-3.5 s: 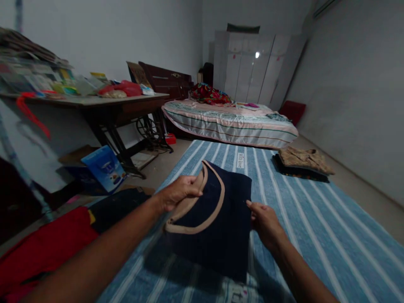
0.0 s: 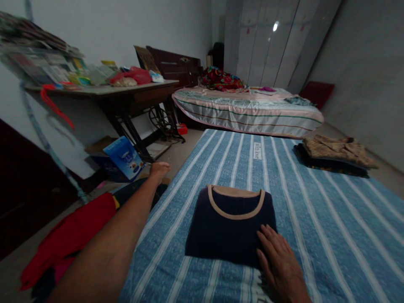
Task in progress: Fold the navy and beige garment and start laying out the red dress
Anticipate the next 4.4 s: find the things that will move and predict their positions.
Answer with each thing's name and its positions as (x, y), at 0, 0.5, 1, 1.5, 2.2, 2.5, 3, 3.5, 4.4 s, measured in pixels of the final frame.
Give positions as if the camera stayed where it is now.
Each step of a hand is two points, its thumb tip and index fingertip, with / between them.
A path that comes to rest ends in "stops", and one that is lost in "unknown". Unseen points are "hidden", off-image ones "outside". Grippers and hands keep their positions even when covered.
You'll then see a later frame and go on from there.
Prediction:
navy shirt with beige collar: (232, 226) (232, 226) (232, 226) (232, 226) (233, 226) (230, 225) (230, 214) (227, 212) (237, 223)
right hand: (259, 252)/(257, 234) (261, 249)/(257, 232) (263, 249)/(258, 234) (258, 234)/(251, 223) (263, 194)/(260, 190) (242, 193)/(242, 194) (243, 190)/(244, 193) (244, 188)/(245, 189) (264, 203)/(261, 194)

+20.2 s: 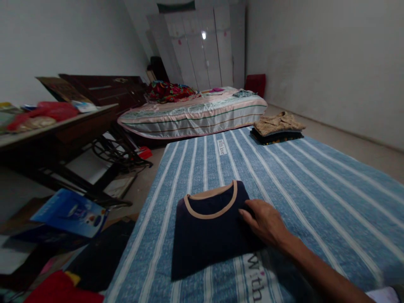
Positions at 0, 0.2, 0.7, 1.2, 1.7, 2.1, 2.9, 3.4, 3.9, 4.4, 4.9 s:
navy shirt with beige collar: (215, 227) (234, 232) (222, 230) (227, 231) (226, 233) (227, 233) (227, 234) (229, 236) (228, 232) (227, 234) (227, 235)
right hand: (242, 210)/(243, 205) (239, 185)/(239, 183) (240, 185)/(238, 184) (242, 190)/(242, 189) (243, 193)/(243, 192) (243, 195)/(242, 194) (245, 194)/(242, 189) (239, 190)/(241, 192) (238, 186)/(239, 189) stops

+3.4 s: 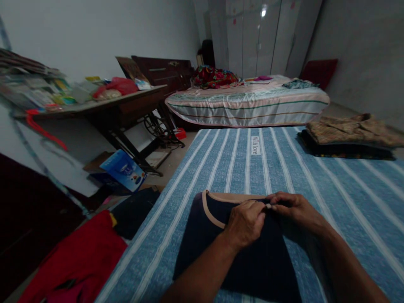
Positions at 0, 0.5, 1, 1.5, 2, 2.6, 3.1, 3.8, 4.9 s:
navy shirt with beige collar: (243, 254) (242, 248) (239, 247) (238, 249) (237, 249) (238, 249) (238, 248) (237, 246) (235, 243)
left hand: (263, 214)/(268, 213) (231, 194)/(234, 193) (202, 197)/(205, 196) (200, 202)/(202, 202) (200, 205)/(202, 205) (202, 200)/(206, 202) (202, 196)/(203, 202) (204, 195)/(204, 201) (205, 194)/(204, 199)
right hand: (270, 207)/(270, 208) (268, 199)/(268, 202) (267, 200)/(268, 204) (268, 200)/(269, 203) (267, 200)/(268, 202) stops

